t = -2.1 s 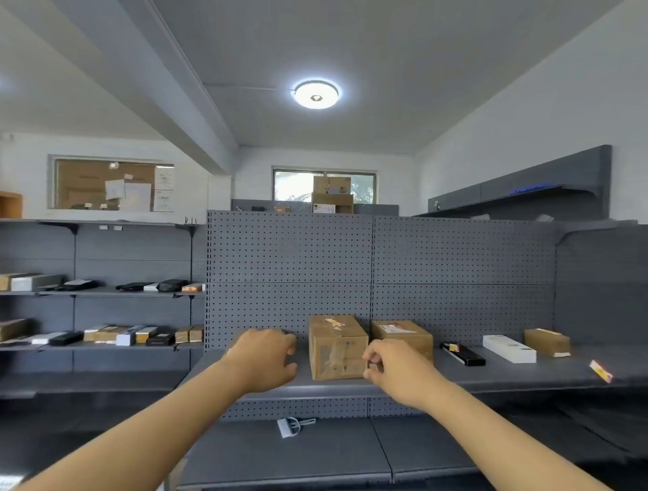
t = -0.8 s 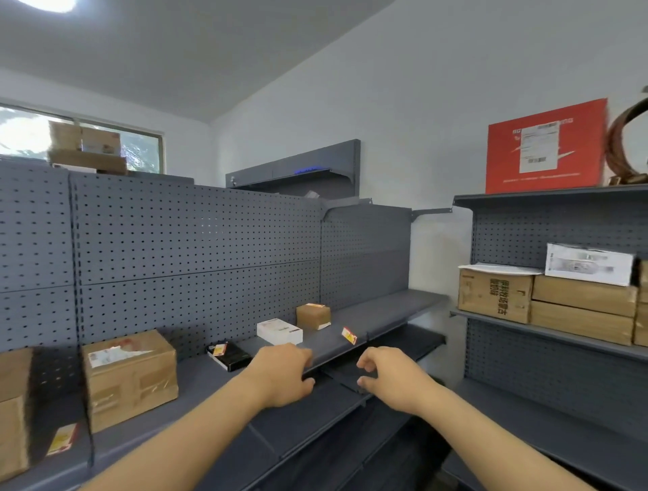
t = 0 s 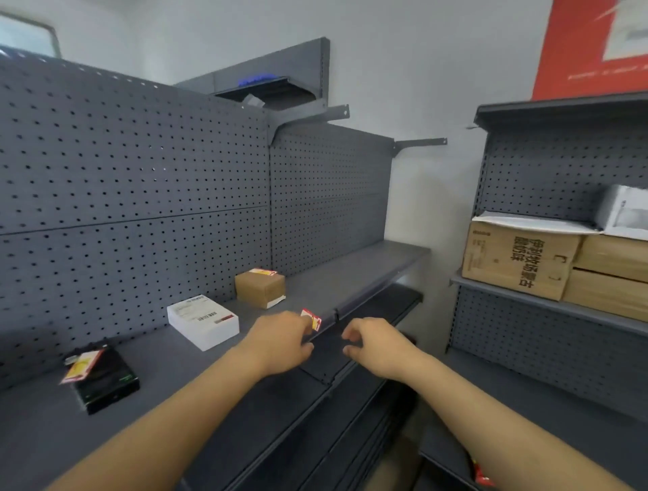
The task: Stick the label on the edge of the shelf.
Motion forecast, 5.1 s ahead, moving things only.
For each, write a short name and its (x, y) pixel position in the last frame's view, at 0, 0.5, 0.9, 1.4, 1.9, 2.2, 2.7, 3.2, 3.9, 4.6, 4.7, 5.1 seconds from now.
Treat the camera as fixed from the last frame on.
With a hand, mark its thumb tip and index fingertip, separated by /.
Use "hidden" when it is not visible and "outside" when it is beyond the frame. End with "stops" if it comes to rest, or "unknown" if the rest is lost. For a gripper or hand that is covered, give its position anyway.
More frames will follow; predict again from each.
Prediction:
red and yellow label marked A: (312, 320) (312, 320) (312, 320) (309, 318) (281, 303) (236, 328) outside hidden hidden hidden hidden hidden
left hand: (314, 341)/(306, 331) (309, 326)/(304, 319) (310, 308)/(302, 301) (317, 300)/(310, 291) (274, 319)/(264, 304) (229, 334)/(209, 324) outside unknown
right hand: (343, 347)/(344, 333) (334, 323)/(330, 316) (318, 312)/(313, 303) (313, 313)/(310, 316) (289, 292)/(289, 296) (246, 314)/(244, 317) outside unknown

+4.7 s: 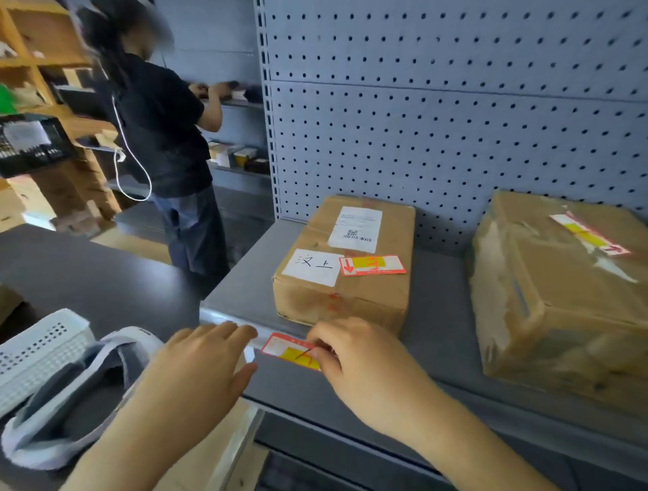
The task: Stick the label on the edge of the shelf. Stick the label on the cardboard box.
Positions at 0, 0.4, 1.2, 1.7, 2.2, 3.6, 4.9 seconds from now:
red and yellow label marked A: (294, 351) (312, 337) (303, 328) (305, 339) (310, 343) hidden hidden
left hand: (248, 383)/(250, 350) (258, 401)/(267, 373) (293, 373)/(303, 352) (301, 362)/(315, 342) (276, 380)/(283, 360) unknown
right hand: (309, 343)/(304, 346) (335, 335)/(331, 341) (326, 334)/(323, 333) (327, 342)/(320, 330) (338, 353)/(329, 320) unknown

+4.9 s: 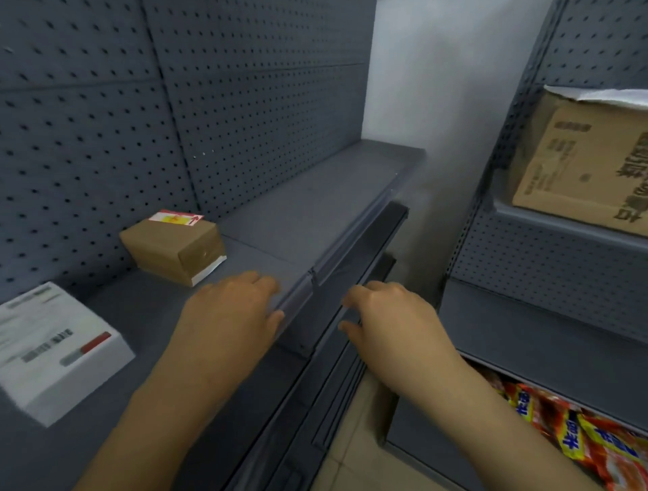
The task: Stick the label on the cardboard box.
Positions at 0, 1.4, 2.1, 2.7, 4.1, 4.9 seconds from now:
red and yellow label marked B: (176, 218) (167, 212) (28, 341) hidden hidden hidden
left hand: (288, 296)/(284, 275) (131, 237)/(119, 231) outside unknown
right hand: (334, 306)/(339, 291) (180, 208)/(174, 201) (52, 303)/(28, 314) unknown

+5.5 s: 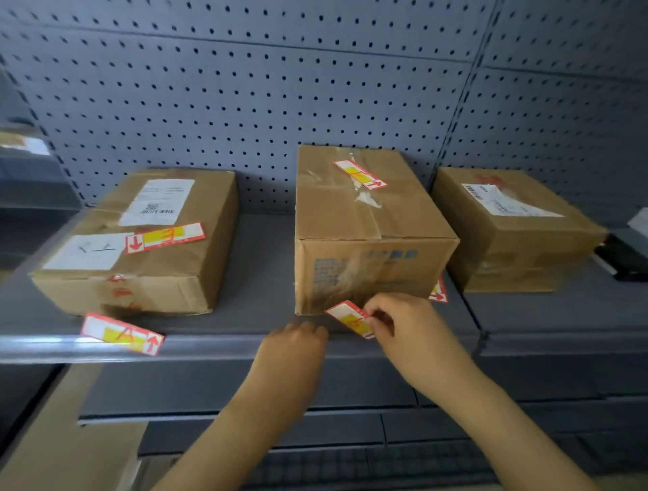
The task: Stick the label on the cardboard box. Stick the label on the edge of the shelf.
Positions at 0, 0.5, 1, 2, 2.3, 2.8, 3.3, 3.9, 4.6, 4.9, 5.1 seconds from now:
red and yellow label marked B: (351, 319) (358, 315) (352, 325) (331, 333) stops
red and yellow label marked C: (591, 232) (591, 232) (591, 232) (591, 232) (591, 232) (591, 232) (591, 232) (583, 233) (641, 216) outside outside
left hand: (307, 352)/(317, 339) (335, 356)/(361, 322) (342, 368)/(356, 352) (478, 341)/(486, 334) outside outside (623, 221)/(618, 216) (593, 210)/(584, 207) (636, 215)/(628, 209) outside outside
right hand: (365, 320)/(362, 319) (373, 316)/(368, 314) (363, 317)/(359, 318) (509, 353)/(503, 340) outside outside outside (587, 228)/(598, 221) (641, 217)/(639, 208) (647, 240)/(635, 225) (642, 266)/(627, 252)

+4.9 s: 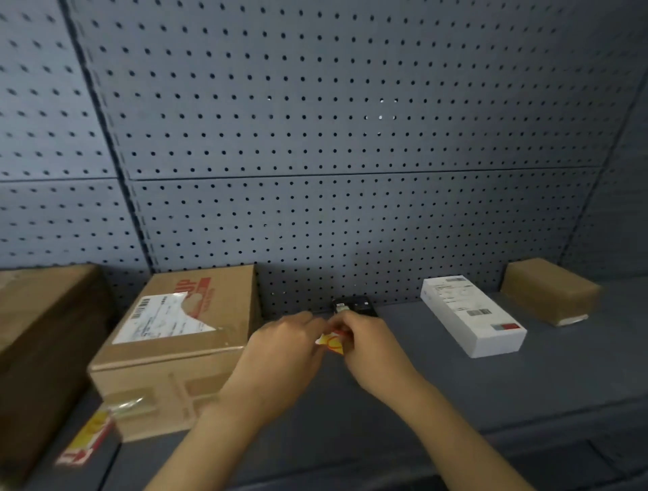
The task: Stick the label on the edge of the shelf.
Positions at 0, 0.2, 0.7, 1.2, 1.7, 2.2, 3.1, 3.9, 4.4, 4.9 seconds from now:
red and yellow label marked C: (332, 342) (276, 395) (214, 463) (196, 474) outside outside stops
red and yellow label marked D: (86, 437) (86, 437) (86, 437) (86, 437) (86, 437) (86, 437) (86, 437) (70, 466) (103, 456) (288, 458)
left hand: (328, 334)/(334, 320) (260, 394)/(274, 375) outside/(173, 469) outside outside outside outside outside outside (234, 488)/(240, 485)
right hand: (340, 340)/(325, 323) (291, 386)/(274, 369) (235, 452)/(214, 448) (209, 470)/(200, 467) (194, 486)/(187, 480) outside/(112, 468) (16, 485)/outside (49, 481)/(70, 472) (104, 462)/(114, 446) (309, 472)/(300, 467)

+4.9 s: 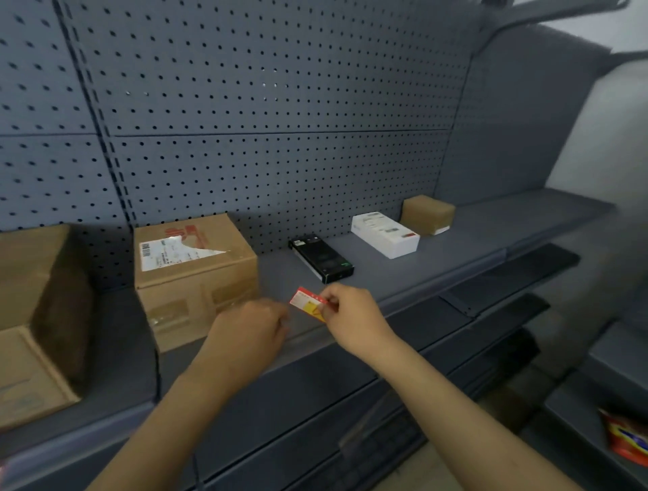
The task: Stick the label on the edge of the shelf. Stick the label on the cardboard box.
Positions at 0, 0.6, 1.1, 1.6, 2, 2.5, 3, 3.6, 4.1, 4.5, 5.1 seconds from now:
red and yellow label marked D: (309, 304) (369, 283) (372, 276) (376, 288) (371, 288) (372, 289) (375, 302) (382, 302) hidden hidden hidden
left hand: (285, 318)/(286, 321) (353, 279)/(352, 283) (346, 275)/(345, 279) (365, 301)/(363, 307) (361, 311)/(359, 310) (361, 315)/(364, 309) (365, 316)/(365, 309) (270, 366)/(264, 354) outside outside outside
right hand: (323, 306)/(317, 306) (386, 279)/(376, 279) (378, 271)/(373, 271) (381, 286)/(376, 284) (374, 287)/(369, 285) (372, 291)/(368, 287) (371, 300)/(358, 292) (305, 330)/(296, 330) (89, 418)/(69, 428) outside outside

